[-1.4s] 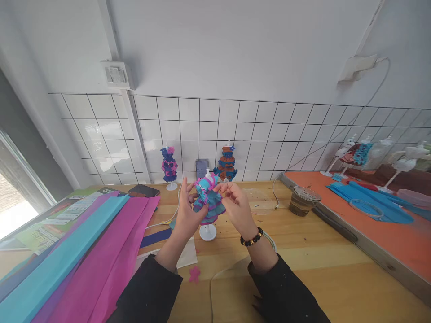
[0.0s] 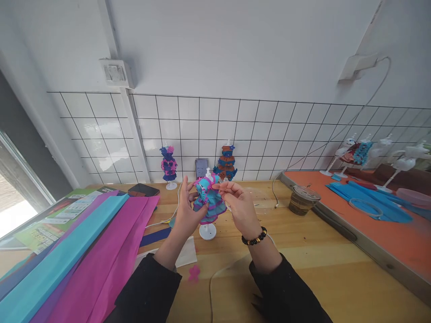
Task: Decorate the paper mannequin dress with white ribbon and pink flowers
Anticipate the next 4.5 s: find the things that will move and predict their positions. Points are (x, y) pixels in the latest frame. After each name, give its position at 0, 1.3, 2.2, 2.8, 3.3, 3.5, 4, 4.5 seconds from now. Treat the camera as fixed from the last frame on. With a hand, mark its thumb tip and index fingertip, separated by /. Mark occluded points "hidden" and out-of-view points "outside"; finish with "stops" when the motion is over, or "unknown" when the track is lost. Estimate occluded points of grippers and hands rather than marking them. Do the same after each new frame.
right hand: (223, 195)/(220, 188) (220, 195)/(218, 187) (222, 191)/(223, 177) (216, 193)/(218, 177) (216, 195)/(217, 178) (217, 194)/(223, 172) (211, 196)/(220, 175) (212, 197)/(220, 176)

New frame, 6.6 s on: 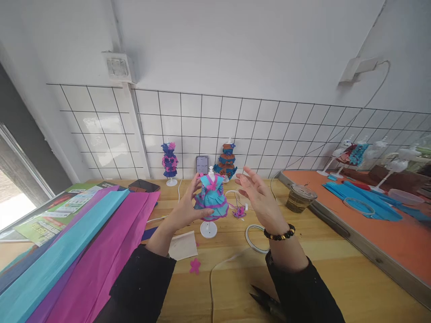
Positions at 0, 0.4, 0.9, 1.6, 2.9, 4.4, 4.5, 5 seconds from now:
mannequin in a turquoise and pink paper dress: (211, 197) (209, 198) (204, 201) (211, 196) (199, 198) (204, 199) (204, 199) (210, 191)
left hand: (212, 209)/(199, 174) (163, 175)/(167, 167) (136, 170)/(133, 160) (141, 170)/(139, 160) (190, 188)/(189, 167) (191, 185)/(182, 164) (189, 183)/(178, 164) (173, 176)/(168, 163)
right hand: (244, 178)/(244, 166) (243, 177)/(242, 167) (206, 167)/(212, 176) (223, 166)/(220, 167) (205, 161)/(206, 169) (214, 161)/(215, 168) stops

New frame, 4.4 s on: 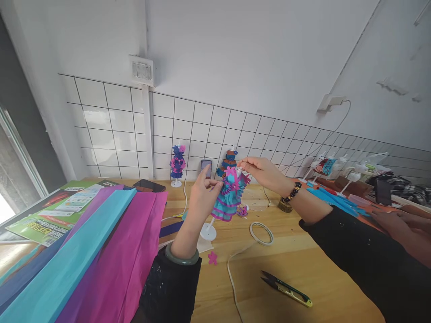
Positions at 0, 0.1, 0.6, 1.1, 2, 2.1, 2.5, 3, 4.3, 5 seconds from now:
mannequin in a turquoise and pink paper dress: (228, 196) (228, 196) (228, 190) (223, 187) stops
white ribbon strip: (228, 262) (228, 262) (228, 262) (228, 262) (228, 262) (228, 262) (228, 262) (228, 262) (223, 249) (237, 250)
left hand: (222, 183)/(210, 165) (220, 182)/(206, 165) (206, 175)/(197, 164) (203, 174)/(195, 164) (206, 175)/(197, 164) (206, 175)/(197, 164) (207, 174)/(199, 166) (227, 184)/(219, 204) (234, 230)/(235, 233) (242, 227)/(243, 229)
right hand: (242, 164)/(239, 170) (242, 165)/(238, 170) (236, 164)/(234, 170) (230, 164)/(229, 169) (233, 164)/(228, 162) (233, 164)/(228, 163) (237, 163)/(233, 160) (271, 205)/(265, 203) (262, 230)/(257, 225) (257, 229)/(254, 230)

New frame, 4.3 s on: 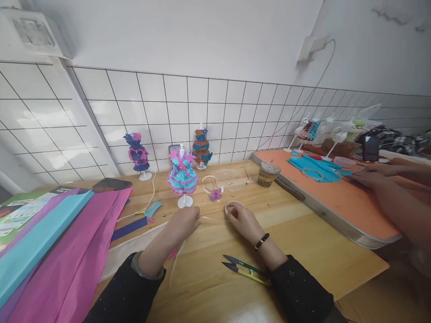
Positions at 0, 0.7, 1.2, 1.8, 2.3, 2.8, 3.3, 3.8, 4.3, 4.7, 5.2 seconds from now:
white ribbon strip: (185, 242) (198, 241) (201, 231) (201, 232) (213, 225) (215, 215) (217, 217) (216, 216) (213, 216) (215, 220) (213, 223)
left hand: (196, 220)/(197, 223) (202, 216)/(205, 218) (206, 215)/(201, 196) (213, 217)/(212, 206) (217, 230)/(216, 229) (218, 218)/(216, 223) (221, 221)/(221, 217) (219, 221)/(219, 218) (217, 222)/(216, 221) (211, 226)/(213, 233) (214, 226)/(213, 227)
right hand: (230, 214)/(226, 209) (220, 216)/(218, 217) (224, 212)/(220, 211) (227, 210)/(224, 209) (235, 205)/(233, 194) (223, 222)/(218, 219) (226, 215)/(224, 213) (227, 210)/(224, 205) (219, 222)/(216, 222) (219, 225)/(217, 230) (220, 219)/(221, 224)

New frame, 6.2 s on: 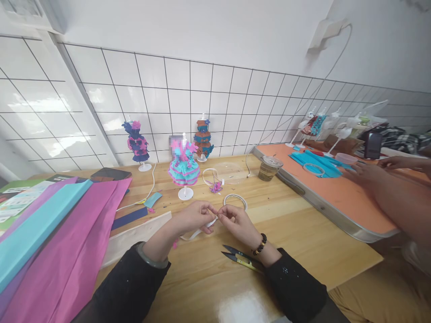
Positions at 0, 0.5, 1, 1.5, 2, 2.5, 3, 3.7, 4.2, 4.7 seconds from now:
white ribbon strip: (201, 231) (211, 221) (200, 229) (205, 231) (205, 235) (203, 236) (203, 237) (198, 240) (217, 256) (214, 252)
black and yellow thread snips: (243, 259) (243, 259) (243, 257) (247, 226) (238, 224) (232, 223) (233, 225) (232, 232) (230, 245) (225, 270)
left hand: (218, 218)/(218, 216) (216, 214)/(215, 217) (215, 208)/(218, 204) (224, 213)/(224, 206) (226, 216)/(227, 205) (227, 217)/(229, 207) (227, 218)/(229, 208) (220, 221)/(222, 194) (223, 225)/(223, 201) (219, 220)/(216, 198)
right hand: (219, 216)/(219, 220) (224, 210)/(225, 218) (247, 261)/(244, 264) (247, 227)/(239, 221) (238, 220)/(231, 221) (237, 219)/(232, 221) (239, 220)/(234, 224) (239, 226)/(231, 218) (237, 241)/(233, 225) (235, 257)/(229, 245)

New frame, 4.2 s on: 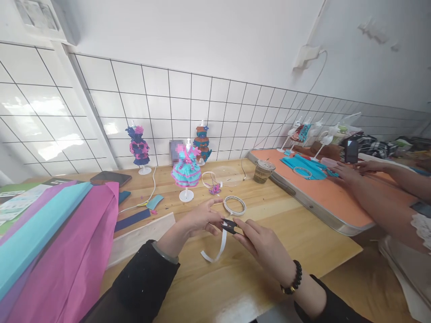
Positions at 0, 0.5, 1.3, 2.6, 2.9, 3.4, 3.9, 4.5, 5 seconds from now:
white ribbon strip: (222, 249) (217, 246) (198, 235) (193, 227) stops
black and yellow thread snips: (237, 230) (235, 248) (225, 230) (225, 230) (225, 230) (225, 230) hidden hidden hidden
left hand: (226, 221)/(223, 200) (221, 217)/(217, 198) (201, 203)/(206, 188) (199, 182)/(201, 179) (201, 185)/(203, 179) (203, 185)/(210, 173) (210, 192)/(214, 174) (209, 193)/(214, 173) (205, 195)/(209, 167)
right hand: (238, 235)/(233, 222) (237, 250)/(231, 240) (234, 209)/(231, 211) (202, 178)/(194, 176) (204, 178)/(196, 176) (208, 178)/(197, 171) (212, 169)/(208, 178) (209, 178)/(203, 174) (206, 181)/(199, 169)

